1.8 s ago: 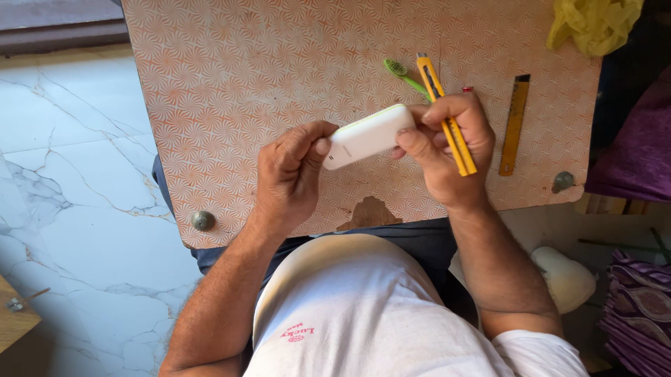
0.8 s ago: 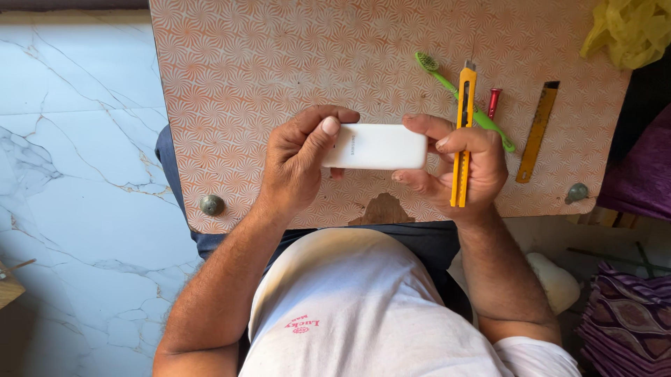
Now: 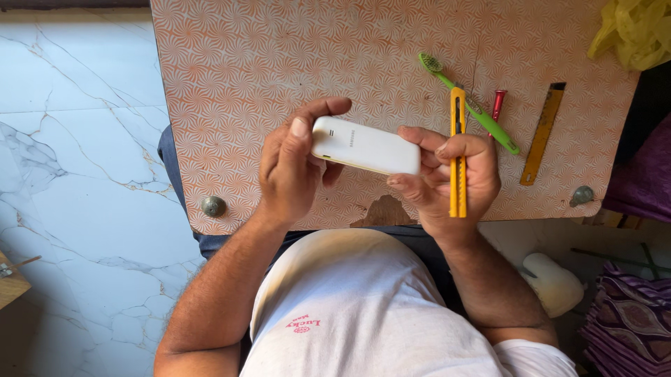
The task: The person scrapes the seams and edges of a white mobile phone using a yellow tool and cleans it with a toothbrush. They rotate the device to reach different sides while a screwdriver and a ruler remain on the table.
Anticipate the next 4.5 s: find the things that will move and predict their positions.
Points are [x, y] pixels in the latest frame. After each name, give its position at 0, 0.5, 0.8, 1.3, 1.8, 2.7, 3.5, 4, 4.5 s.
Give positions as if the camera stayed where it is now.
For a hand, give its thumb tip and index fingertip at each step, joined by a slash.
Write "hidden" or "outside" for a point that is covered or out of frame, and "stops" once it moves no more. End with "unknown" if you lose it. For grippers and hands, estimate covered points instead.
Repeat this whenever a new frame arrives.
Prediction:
white mobile phone: [366, 148] [381, 138] [369, 144] [368, 144] [379, 138] [369, 137] [373, 146] stops
yellow utility knife: [458, 152] [475, 124] [458, 145] [456, 142] [469, 143] [451, 144] [453, 155] stops
left hand: [299, 118]/[344, 102] [339, 137]/[358, 104] [354, 136]/[350, 109] [348, 125]/[351, 122] [352, 163]/[355, 90] [374, 163]/[349, 91] [374, 165]/[358, 109] [373, 166]/[359, 109] [356, 141]/[353, 109]
right hand: [397, 179]/[443, 148] [418, 162]/[461, 127] [395, 175]/[443, 149] [394, 175]/[437, 145] [410, 170]/[455, 139] [402, 166]/[436, 139] [405, 177]/[439, 150] stops

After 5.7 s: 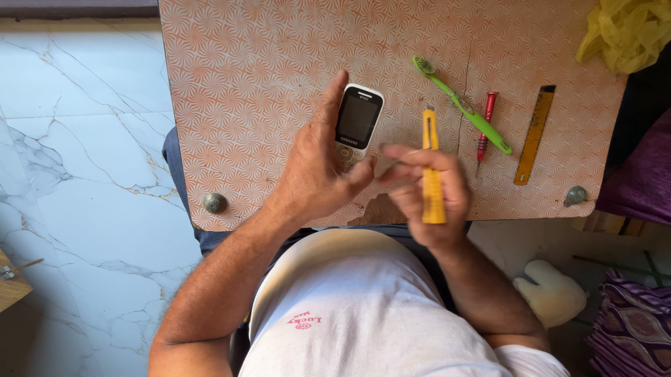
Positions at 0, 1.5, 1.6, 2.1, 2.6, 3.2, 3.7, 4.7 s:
white mobile phone: [354, 131] [364, 126] [362, 126] [363, 124] [364, 124] [365, 120] [364, 122] [360, 124]
yellow utility knife: [432, 165] [448, 150] [449, 148] [442, 147] [441, 149] [434, 153] [439, 150] [435, 140]
left hand: [363, 164]/[333, 78] [357, 153]/[355, 110] [355, 151]/[354, 109] [353, 157]/[353, 109] [351, 154]/[351, 108] stops
right hand: [400, 187]/[412, 156] [440, 148]/[446, 137] [444, 148]/[449, 137] [436, 148]/[441, 138] [436, 147]/[441, 138] [426, 150]/[431, 145] [431, 147]/[435, 140] [430, 142]/[435, 131]

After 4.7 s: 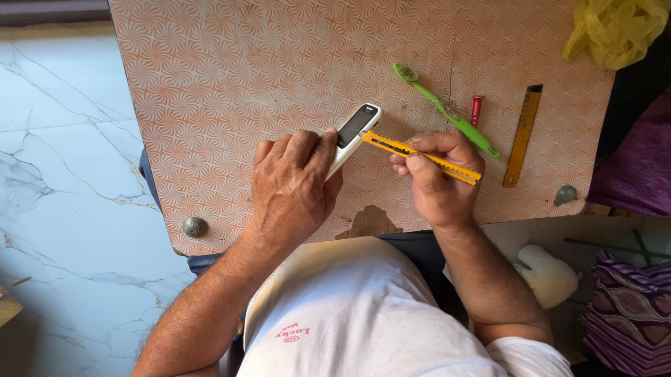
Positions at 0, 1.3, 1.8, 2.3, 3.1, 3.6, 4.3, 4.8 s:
yellow utility knife: [420, 157] [424, 171] [427, 165] [431, 163] [411, 176] [415, 178] [422, 171] [420, 168]
right hand: [416, 159]/[420, 147] [413, 165]/[418, 158] [421, 159]/[423, 152] [424, 158]/[428, 150] [403, 174]/[407, 167] [404, 171]/[411, 164] [412, 167]/[420, 161] [411, 164]/[421, 157]

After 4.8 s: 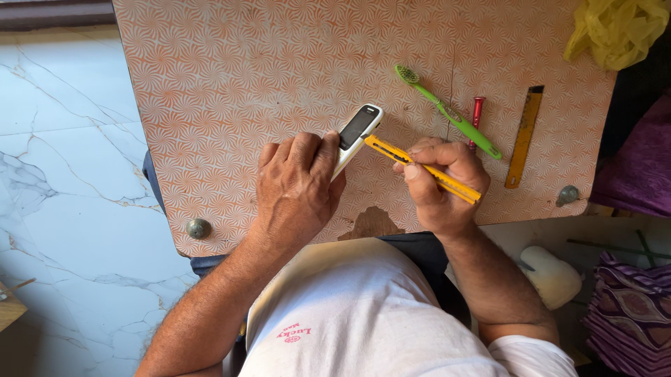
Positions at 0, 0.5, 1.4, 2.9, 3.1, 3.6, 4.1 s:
right hand: [413, 165]/[423, 158] [411, 164]/[419, 156] [417, 161]/[425, 152] [404, 168]/[412, 162] [404, 168]/[412, 161] [399, 169]/[407, 162] [401, 169]/[407, 161]

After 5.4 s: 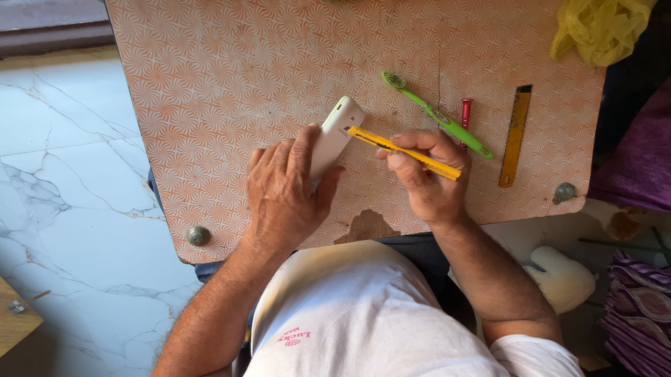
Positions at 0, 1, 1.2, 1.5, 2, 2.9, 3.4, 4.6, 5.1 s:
white mobile phone: [331, 140] [333, 146] [333, 146] [334, 145] [334, 145] [335, 145] [335, 146] [329, 157] [334, 155]
yellow utility knife: [404, 153] [400, 143] [401, 149] [405, 145] [399, 150] [392, 156] [397, 154] [431, 149] [431, 170]
left hand: [341, 170]/[313, 126] [338, 170]/[314, 128] [338, 168]/[319, 131] [336, 166]/[318, 129] [339, 169]/[315, 130] [341, 169]/[316, 129] [339, 173]/[315, 131] [331, 175]/[337, 159] [333, 180]/[323, 120]
right hand: [395, 157]/[400, 142] [399, 144]/[399, 136] [402, 149]/[401, 143] [407, 146]/[407, 140] [398, 150]/[400, 143] [393, 160]/[395, 152] [396, 158]/[397, 151] [430, 149]/[436, 142] [427, 171]/[435, 161]

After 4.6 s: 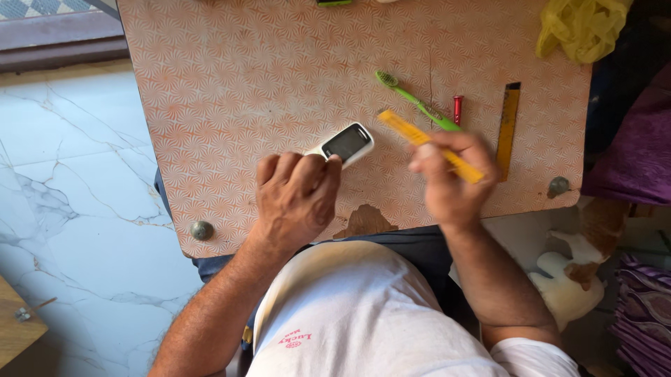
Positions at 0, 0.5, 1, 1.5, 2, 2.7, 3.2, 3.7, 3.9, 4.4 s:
white mobile phone: [330, 154] [335, 153] [341, 152] [330, 145] [330, 162] [335, 169] [335, 174] [326, 157] [324, 159] [323, 153]
yellow utility knife: [430, 146] [430, 166] [430, 165] [425, 162] [426, 181] [440, 167] [436, 154] [423, 162] [417, 166] [410, 163]
left hand: [332, 172]/[338, 156] [334, 177]/[324, 118] [342, 172]/[314, 133] [337, 156]/[317, 147] [308, 153]/[342, 134] [318, 161]/[348, 145] [348, 190]/[329, 151] [332, 184]/[318, 125] [327, 181]/[322, 137] [324, 179]/[321, 130]
right hand: [429, 145]/[435, 139] [427, 167]/[434, 157] [430, 166]/[436, 156] [422, 163]/[430, 154] [429, 187]/[432, 172] [440, 173]/[449, 159] [439, 159]/[445, 143] [421, 166]/[425, 153] [414, 168]/[417, 158] [406, 165]/[409, 159]

